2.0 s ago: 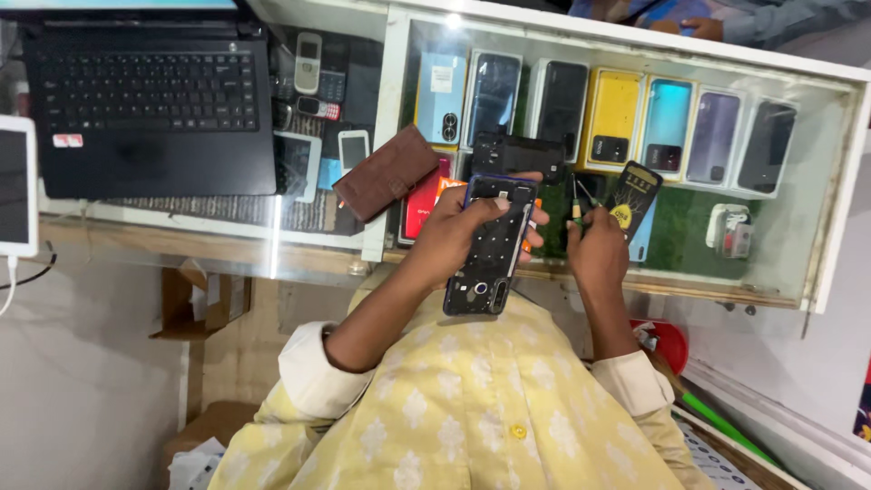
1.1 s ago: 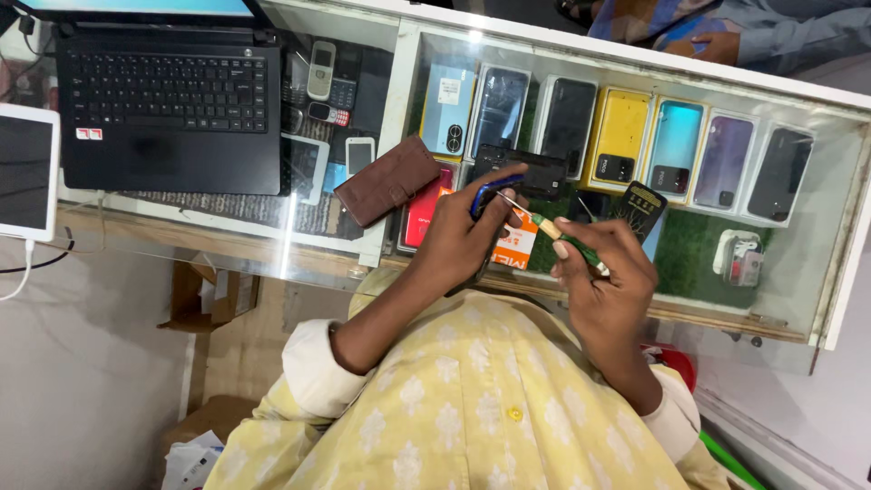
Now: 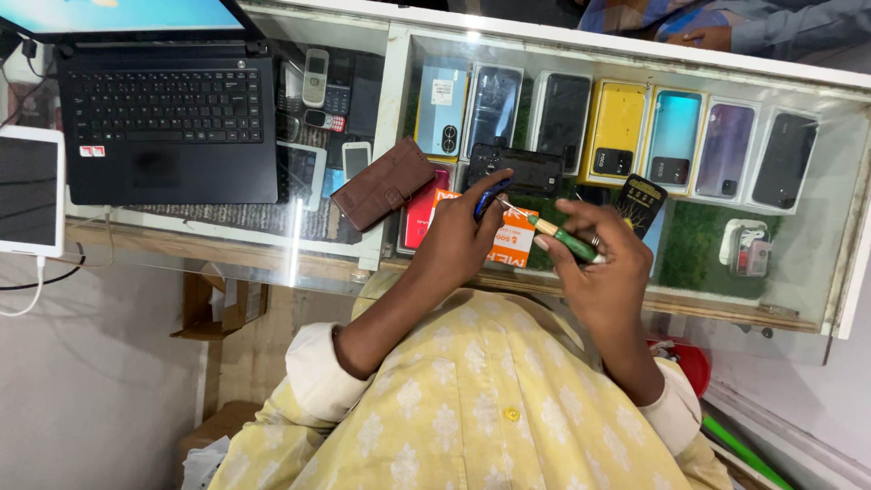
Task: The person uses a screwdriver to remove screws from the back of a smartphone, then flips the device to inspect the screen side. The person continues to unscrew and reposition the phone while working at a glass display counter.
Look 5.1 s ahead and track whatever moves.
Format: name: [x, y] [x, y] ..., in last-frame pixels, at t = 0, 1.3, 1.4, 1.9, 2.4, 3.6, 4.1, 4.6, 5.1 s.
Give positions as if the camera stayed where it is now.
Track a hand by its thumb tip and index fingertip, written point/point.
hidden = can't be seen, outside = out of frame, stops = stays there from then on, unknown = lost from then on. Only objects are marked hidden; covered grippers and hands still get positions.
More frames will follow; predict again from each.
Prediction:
blue smartphone with back cover removed: [487, 208] [463, 199] [460, 198] [462, 184] [462, 220] [473, 218] [470, 222] [466, 229] [468, 235]
green screwdriver with cream collar: [553, 233] [546, 177] [529, 180] [565, 192] [539, 213] [545, 207] [545, 206] [544, 209] [545, 218]
left hand: [503, 204]/[509, 171] [495, 186]/[498, 145] [497, 184]/[500, 145] [490, 176]/[492, 147] [428, 143]/[496, 176] [471, 171]/[498, 185] [470, 168]/[497, 187] [467, 171]/[495, 194] [472, 179]/[497, 200]
right hand: [547, 232]/[559, 202] [539, 180]/[534, 172] [545, 175]/[539, 168] [565, 190]/[565, 181] [534, 208]/[540, 197] [534, 204]/[558, 181] [536, 204]/[557, 169] [536, 209]/[573, 160] [537, 220]/[543, 200]

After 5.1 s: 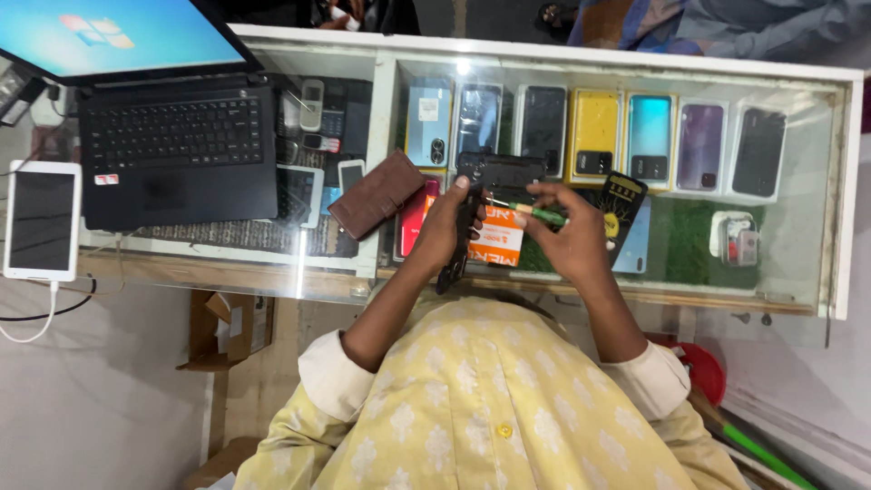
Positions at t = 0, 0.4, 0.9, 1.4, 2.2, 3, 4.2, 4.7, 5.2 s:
blue smartphone with back cover removed: [460, 234] [461, 225] [461, 212] [478, 196] [444, 211] [460, 244] [472, 205] [479, 193] [469, 202]
green screwdriver with cream collar: [532, 211] [533, 204] [556, 192] [528, 173] [565, 217] hidden [554, 209] stops
left hand: [460, 179]/[486, 200] [462, 169]/[487, 194] [475, 158]/[490, 183] [495, 204]/[487, 120] [478, 194]/[458, 140] [405, 155]/[505, 177] [421, 136]/[473, 145] [471, 169]/[480, 159] [487, 182]/[466, 165]
right hand: [524, 213]/[529, 194] [527, 204]/[530, 183] [547, 197]/[555, 182] [534, 168]/[531, 157] [562, 228]/[574, 205] [549, 209]/[555, 199] [482, 273]/[501, 211] [492, 257]/[500, 218] [507, 247]/[500, 233]

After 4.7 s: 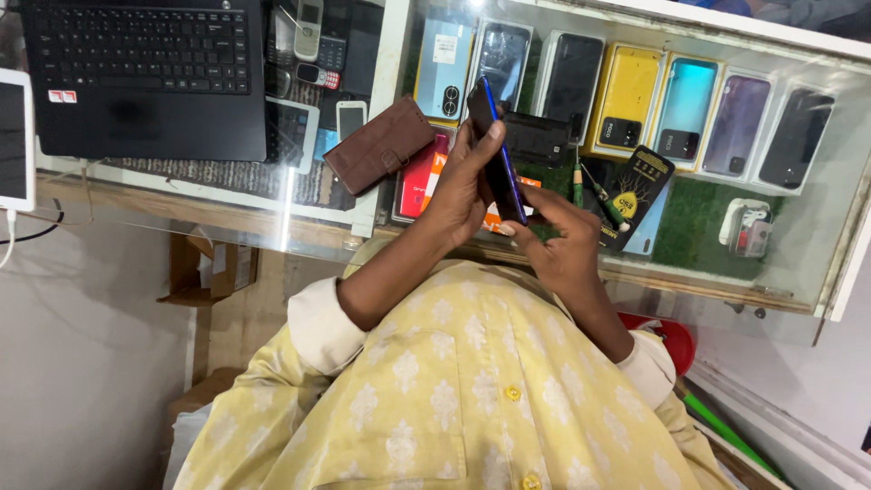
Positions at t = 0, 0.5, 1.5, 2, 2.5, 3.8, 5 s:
blue smartphone with back cover removed: [497, 152] [483, 161] [478, 157] [487, 124] [495, 124] [507, 127] [489, 119]
left hand: [492, 124]/[500, 112] [507, 142]/[484, 118] [509, 140]/[480, 119] [514, 100]/[484, 89] [522, 102]/[500, 89] [503, 82]/[506, 89] [482, 81]/[497, 89]
right hand: [503, 225]/[517, 184] [518, 214]/[512, 198] [502, 200]/[498, 190] [523, 177]/[520, 163] [518, 180]/[520, 159] [526, 163]/[524, 168] [515, 171]/[521, 169]

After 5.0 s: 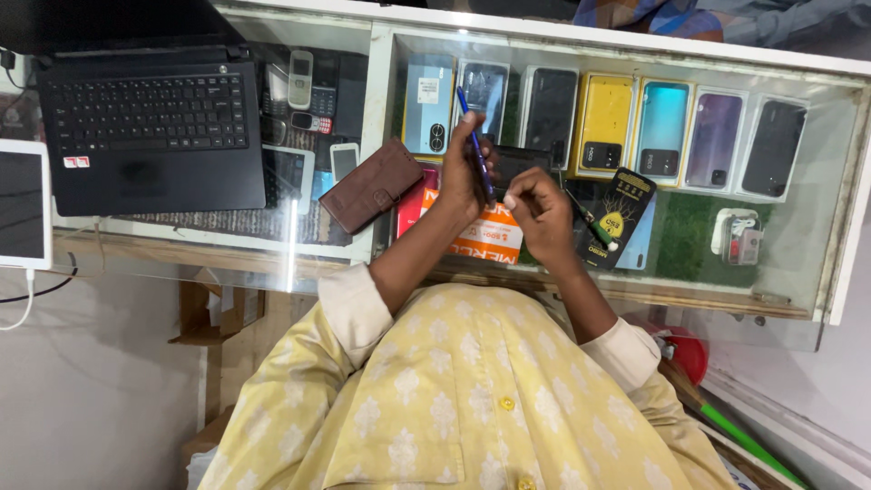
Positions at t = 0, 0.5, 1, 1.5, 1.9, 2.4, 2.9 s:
blue smartphone with back cover removed: [476, 150] [417, 180] [466, 175] [466, 186] [467, 200] [469, 202] [481, 207]
left hand: [467, 116]/[482, 121] [407, 152]/[426, 143] [474, 153]/[464, 137] [493, 173]/[462, 147] [496, 184]/[466, 157] [494, 189]/[467, 164] [494, 186]/[479, 164]
right hand: [505, 197]/[511, 195] [522, 173]/[525, 167] [506, 226]/[501, 222] [501, 237]/[503, 237] [496, 230]/[501, 225] [495, 225]/[493, 214] [505, 217]/[502, 193]

